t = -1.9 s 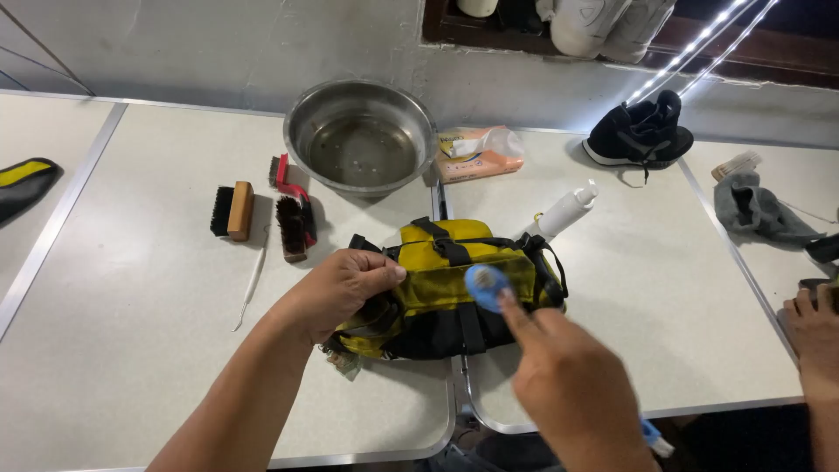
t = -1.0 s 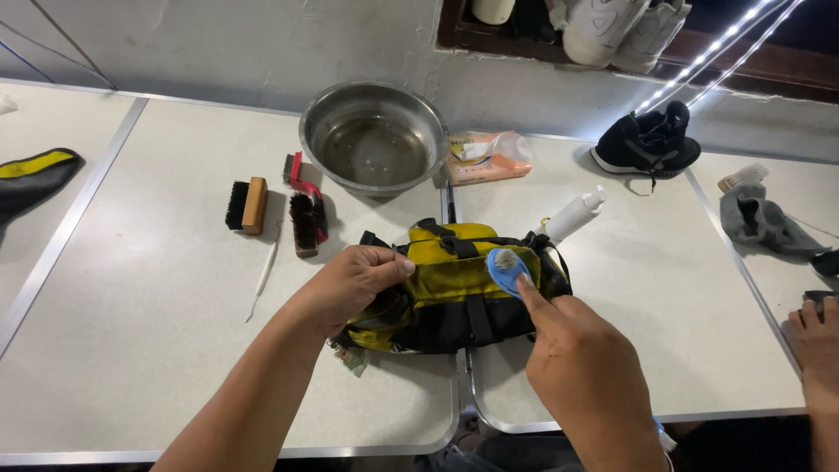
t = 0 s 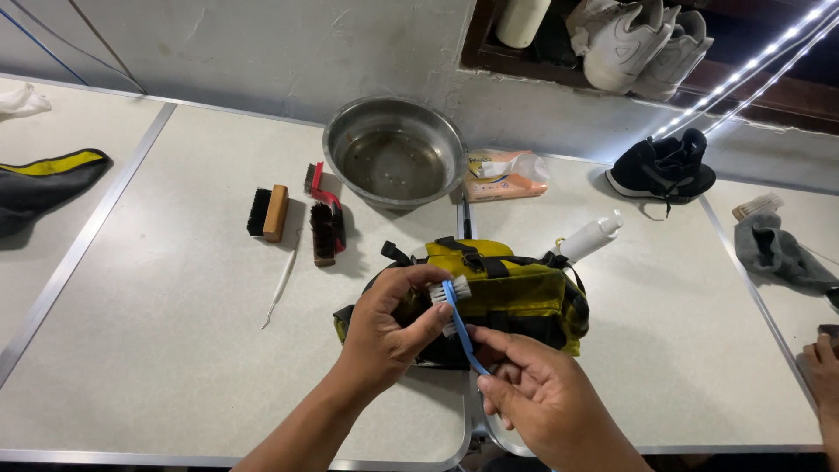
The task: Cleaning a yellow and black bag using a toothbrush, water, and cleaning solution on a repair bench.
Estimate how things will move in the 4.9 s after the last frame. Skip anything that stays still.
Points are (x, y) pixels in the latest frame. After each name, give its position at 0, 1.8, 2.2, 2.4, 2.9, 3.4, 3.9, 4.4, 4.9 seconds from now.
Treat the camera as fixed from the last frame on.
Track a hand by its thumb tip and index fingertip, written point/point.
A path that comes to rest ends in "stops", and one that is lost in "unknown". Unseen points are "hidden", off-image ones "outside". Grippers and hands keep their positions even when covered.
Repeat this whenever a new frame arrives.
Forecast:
yellow and black bag: (478, 302) (478, 302) (478, 302) (478, 302) (453, 292) (463, 300) stops
blue long-handled brush: (471, 354) (440, 189) (442, 190) (443, 189) (457, 180) (505, 137) (536, 279) (521, 280) (579, 274)
right hand: (482, 383)/(470, 330) (445, 202)/(438, 191) (450, 197)/(438, 190) (451, 196)/(440, 189) (461, 192)/(454, 178) (529, 148)/(511, 151) (570, 291)/(573, 281) (549, 292)/(550, 280) (616, 282)/(611, 281)

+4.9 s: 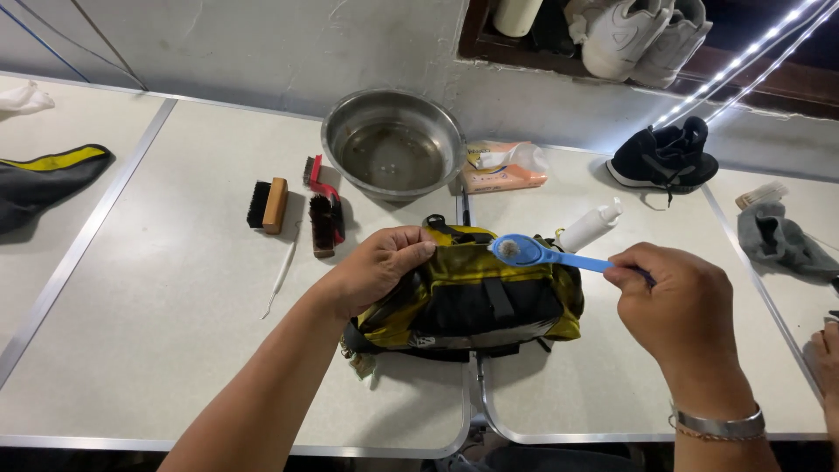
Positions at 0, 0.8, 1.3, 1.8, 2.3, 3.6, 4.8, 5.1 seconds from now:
yellow and black bag: (467, 294) (470, 299) (476, 295) (460, 305) (441, 316) stops
blue long-handled brush: (579, 262) (601, 280) (614, 293) (595, 279) (532, 218) (484, 244) (473, 253) (472, 264)
left hand: (434, 244)/(437, 262) (433, 246)/(429, 261) (520, 241)/(497, 247) (494, 210)/(496, 230) (420, 219)/(434, 230) (423, 220)/(445, 234) (420, 215)/(441, 224) (424, 215)/(443, 224)
right hand: (616, 271)/(611, 269) (637, 298)/(632, 294) (638, 313)/(632, 304) (620, 304)/(611, 275) (556, 217)/(550, 215) (487, 241)/(510, 245) (472, 248)/(496, 250) (467, 261)/(497, 263)

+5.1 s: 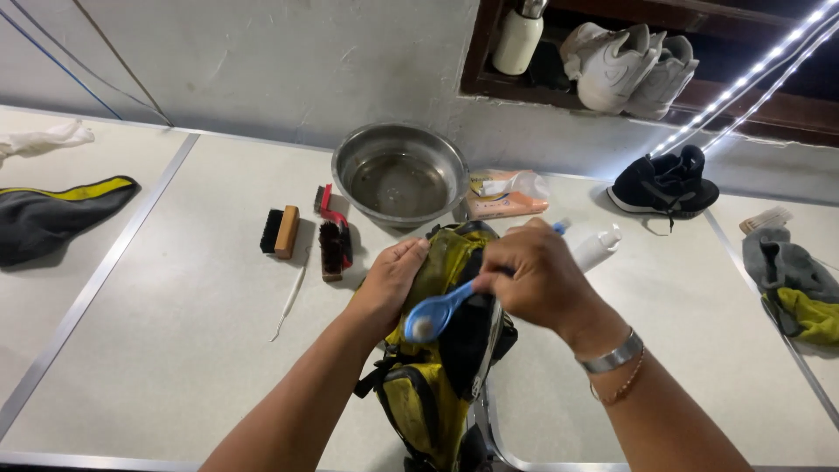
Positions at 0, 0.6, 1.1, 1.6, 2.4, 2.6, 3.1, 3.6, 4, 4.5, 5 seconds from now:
blue long-handled brush: (471, 287) (490, 254) (507, 240) (505, 244) (486, 271) (492, 259) (482, 269) (492, 254) (495, 244) (490, 256) (492, 263)
left hand: (425, 240)/(444, 249) (423, 239)/(446, 251) (412, 236)/(425, 264) (411, 237)/(427, 262) (415, 244)/(429, 261) (422, 238)/(437, 255) (417, 237)/(432, 243) stops
right hand: (466, 284)/(494, 285) (497, 248)/(513, 258) (516, 237)/(533, 248) (514, 242)/(529, 254) (493, 266)/(512, 276) (503, 254)/(519, 266) (482, 260)/(513, 275) (500, 248)/(519, 262) (507, 241)/(519, 253) (494, 252)/(514, 266) (500, 261)/(520, 276)

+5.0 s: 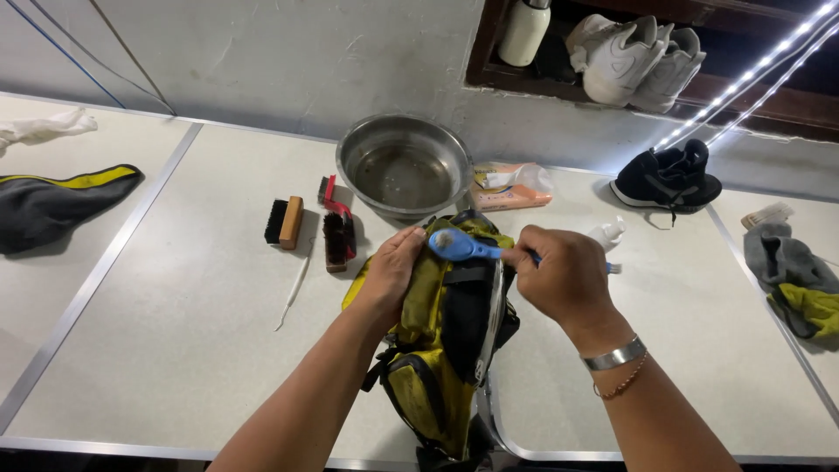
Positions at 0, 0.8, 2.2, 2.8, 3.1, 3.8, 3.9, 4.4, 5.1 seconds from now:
blue long-handled brush: (498, 253) (478, 285) (553, 329) stops
white pump bottle: (604, 236) (604, 236) (604, 236) (596, 229) (577, 231) (453, 232) (449, 234) (461, 240) (578, 233)
left hand: (426, 231)/(440, 238) (420, 230)/(435, 235) (406, 329)/(409, 309) (398, 343)/(401, 328) (370, 347)/(377, 340) (372, 364)/(382, 354) stops
right hand: (506, 250)/(526, 266) (481, 276)/(507, 288) (554, 340)/(580, 316) (570, 238)/(619, 222) (576, 237)/(613, 197) (469, 261)/(439, 213) (463, 262)/(436, 222) (469, 266)/(444, 218) (574, 242)/(607, 192)

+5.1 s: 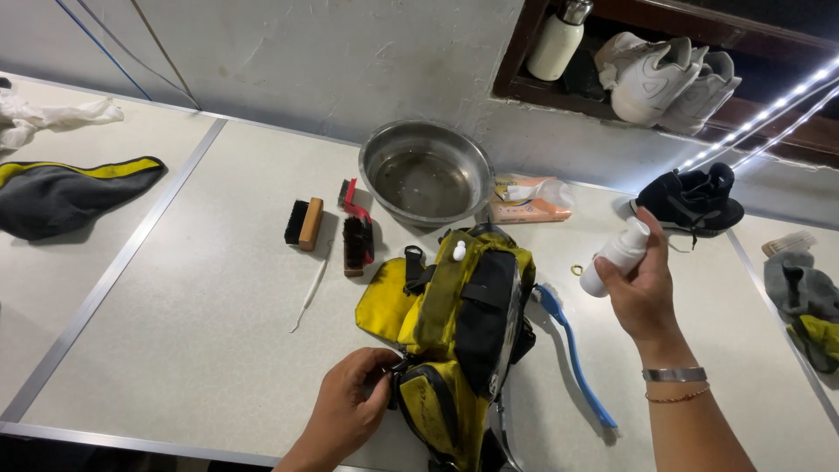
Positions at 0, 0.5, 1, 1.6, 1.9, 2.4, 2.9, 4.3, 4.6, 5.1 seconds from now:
blue long-handled brush: (574, 354) (574, 354) (573, 337) (554, 280) (518, 256) (518, 250) (519, 243) (494, 304) (502, 288) (497, 279)
white pump bottle: (615, 258) (631, 301) stops
left hand: (386, 377)/(399, 364) (386, 344)/(399, 332) (422, 316)/(458, 300) (441, 252)/(465, 220) (430, 252)/(455, 225) (431, 256)/(459, 228) (430, 258)/(455, 233) (430, 253)/(457, 231) (428, 253)/(455, 228) (423, 256)/(454, 231)
right hand: (600, 263)/(636, 214) (609, 306)/(645, 278) (559, 356)/(574, 342) (546, 306)/(549, 281) (526, 283)/(517, 251) (531, 274)/(518, 244) (523, 265)/(508, 259) (536, 327)/(489, 294) (524, 298)/(501, 294) (523, 292)/(485, 279)

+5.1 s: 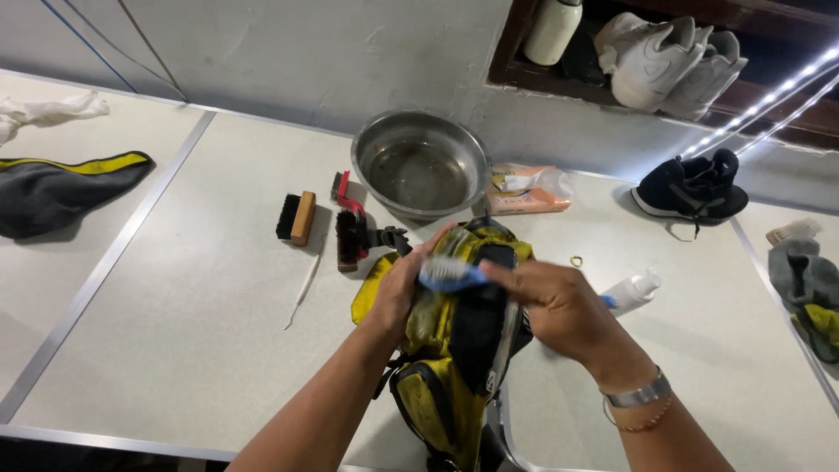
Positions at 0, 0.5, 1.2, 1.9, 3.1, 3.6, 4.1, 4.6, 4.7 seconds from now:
blue long-handled brush: (490, 277) (485, 279) (508, 259) (491, 303) (509, 269) (512, 255) (562, 214) (454, 290) (475, 243)
left hand: (417, 252)/(449, 225) (415, 245)/(447, 224) (417, 244)/(448, 227) (417, 249)/(443, 223) (424, 246)/(455, 218) (421, 250)/(450, 224) (426, 300)/(431, 283) (424, 334)/(445, 308) (413, 330)/(437, 302)
right hand: (521, 287)/(481, 275) (503, 286)/(475, 273) (516, 280)/(498, 260) (520, 308)/(485, 301) (537, 286)/(504, 270) (530, 269)/(509, 277) (577, 224)/(550, 216) (468, 283)/(480, 287) (486, 227)/(499, 255)

